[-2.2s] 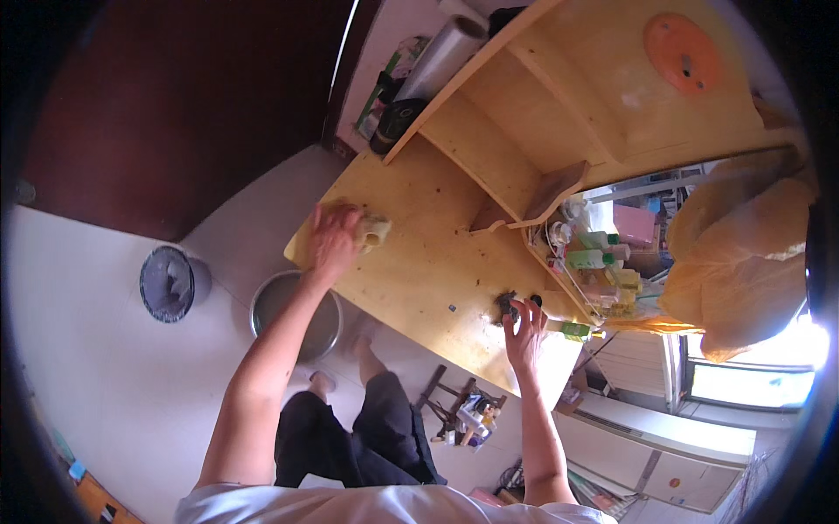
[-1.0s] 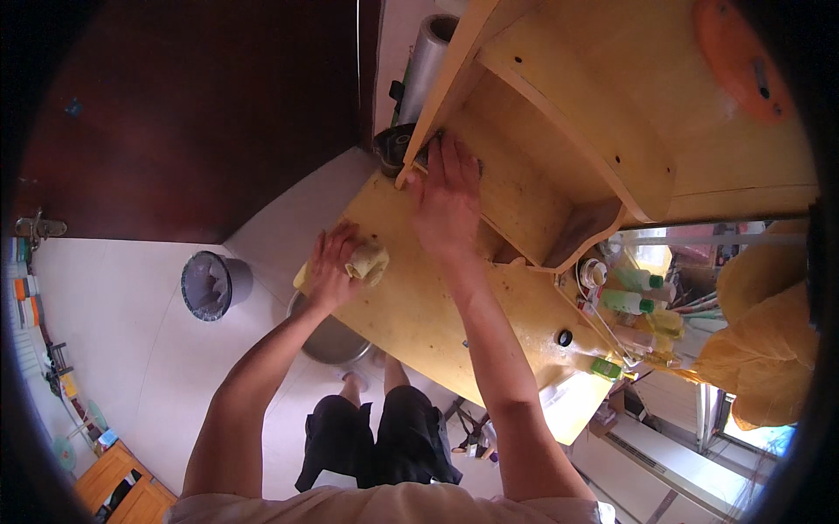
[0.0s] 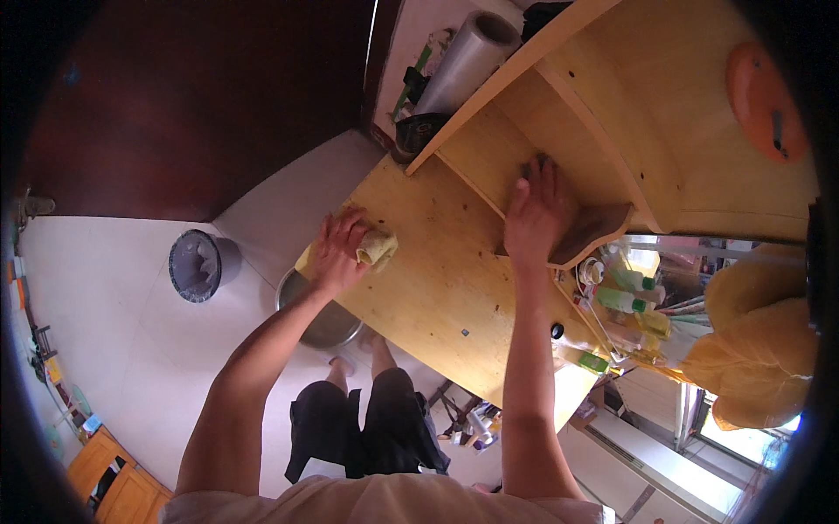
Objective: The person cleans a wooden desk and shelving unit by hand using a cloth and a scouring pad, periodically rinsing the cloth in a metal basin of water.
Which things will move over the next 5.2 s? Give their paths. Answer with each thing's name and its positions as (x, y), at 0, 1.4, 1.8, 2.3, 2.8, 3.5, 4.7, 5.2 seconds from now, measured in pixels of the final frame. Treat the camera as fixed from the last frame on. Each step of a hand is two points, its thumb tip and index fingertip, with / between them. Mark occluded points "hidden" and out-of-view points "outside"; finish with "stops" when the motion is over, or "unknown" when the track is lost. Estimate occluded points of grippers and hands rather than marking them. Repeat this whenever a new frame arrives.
steel wool scouring pad: (536, 170) (535, 214) (528, 187) (566, 198) (543, 224) (542, 205) (480, 181) (494, 126)
right hand: (523, 181)/(536, 164) (507, 223)/(538, 210) (507, 197)/(532, 176) (535, 188)/(567, 186) (523, 221)/(549, 226) (528, 208)/(548, 200) (461, 217)/(479, 169) (490, 130)/(498, 107)

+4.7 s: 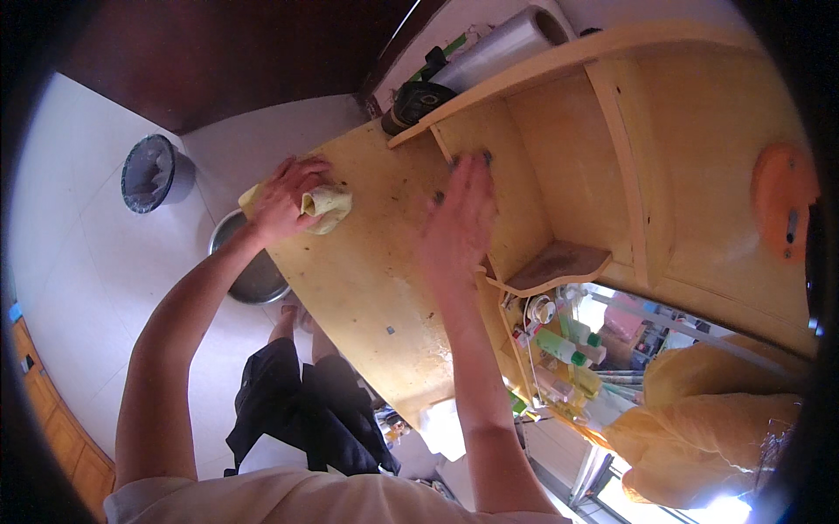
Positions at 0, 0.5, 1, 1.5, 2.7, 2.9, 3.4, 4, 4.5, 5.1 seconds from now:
steel wool scouring pad: (465, 170) (500, 124) (465, 199) (491, 117) (254, 334) (247, 295) (244, 293) (240, 289) (233, 297) (223, 302)
left hand: (318, 210)/(324, 184) (320, 213)/(324, 186) (321, 210)/(325, 185) (319, 211)/(323, 187) (256, 318)/(252, 313) (252, 293)/(242, 288) (272, 274)/(265, 265) (248, 295)/(234, 283) (240, 307)/(230, 296) (232, 311)/(215, 291)
right hand: (430, 201)/(469, 158) (496, 125)/(512, 109) (456, 229)/(459, 200) (483, 121)/(502, 101) (340, 312)/(341, 287) (365, 314)/(373, 286) (370, 308)/(381, 274) (369, 316)/(375, 287) (357, 309)/(358, 287) (345, 302)/(337, 284)

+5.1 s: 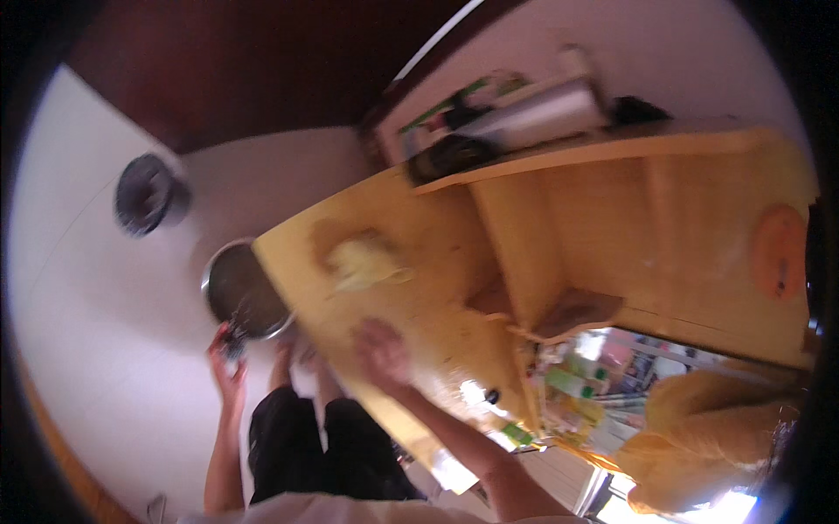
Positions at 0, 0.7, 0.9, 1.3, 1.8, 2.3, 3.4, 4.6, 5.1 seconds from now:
steel wool scouring pad: (233, 345) (594, 165) (608, 235) (630, 224) (656, 280) (632, 223) (547, 183) (543, 256) (493, 212)
left hand: (244, 355)/(225, 332) (605, 197)/(600, 176) (606, 252)/(617, 241) (627, 245)/(632, 233) (647, 304)/(651, 298) (616, 250)/(623, 241) (534, 209)/(535, 198) (510, 263)/(511, 258) (477, 227)/(484, 215)
right hand: (362, 350)/(356, 333) (366, 368)/(361, 346) (363, 366)/(359, 345) (369, 367)/(364, 345) (365, 369)/(360, 346) (363, 369)/(359, 346) (356, 367)/(360, 345) (357, 362)/(358, 344) (363, 362)/(365, 342)

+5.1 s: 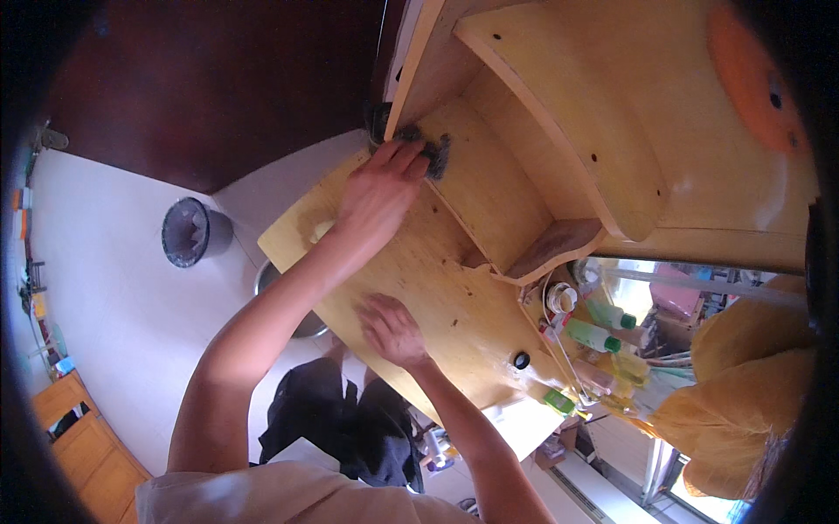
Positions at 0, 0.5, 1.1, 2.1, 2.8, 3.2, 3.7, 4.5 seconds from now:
steel wool scouring pad: (427, 152) (474, 110) (465, 108) (563, 218) (542, 266) (527, 297) (523, 284) (497, 287)
left hand: (415, 171)/(419, 158) (460, 131)/(456, 124) (454, 129)/(456, 120) (547, 233)/(547, 216) (593, 257)/(596, 250) (499, 297)/(523, 291) (499, 290)/(526, 286) (484, 288)/(499, 287)

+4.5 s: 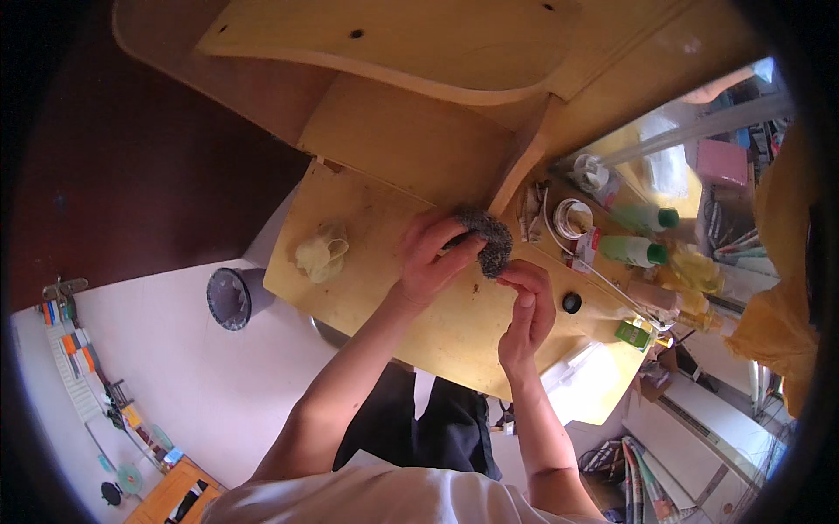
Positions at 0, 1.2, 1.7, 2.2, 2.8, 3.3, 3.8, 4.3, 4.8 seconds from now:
steel wool scouring pad: (485, 240) (372, 188) (352, 174) (500, 233) (318, 169) (475, 215) (407, 265) (335, 87) (423, 303)
left hand: (474, 246)/(483, 239) (385, 178)/(397, 184) (357, 158)/(374, 166) (488, 252)/(485, 223) (314, 143)/(332, 163) (497, 234)/(478, 243) (419, 294)/(413, 255) (329, 305)/(348, 280) (331, 274)/(325, 253)
right hand: (530, 296)/(505, 279) (481, 310)/(472, 304) (472, 307)/(461, 302) (498, 308)/(494, 300) (486, 320)/(478, 320) (501, 325)/(495, 317) (416, 327)/(421, 275) (352, 98)/(350, 79) (420, 312)/(414, 291)

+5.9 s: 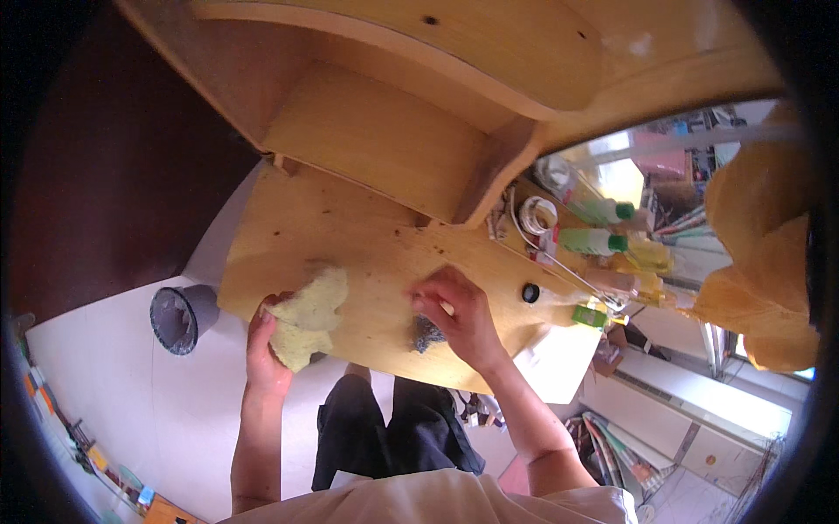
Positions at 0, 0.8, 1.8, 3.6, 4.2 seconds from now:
yellow cloth: (307, 318) (452, 336) (449, 319) (439, 343) (443, 349)
small dark rectangular piece: hidden hidden (441, 327) (455, 343) hidden
left hand: (266, 315)/(278, 289) (440, 347)/(444, 314) (434, 343)/(436, 309) (440, 346)/(421, 314) (457, 359)/(441, 333)
right hand: (418, 300)/(417, 293) (453, 343)/(452, 334) (461, 351)/(458, 333) (475, 314)/(469, 314) (457, 337)/(453, 330)

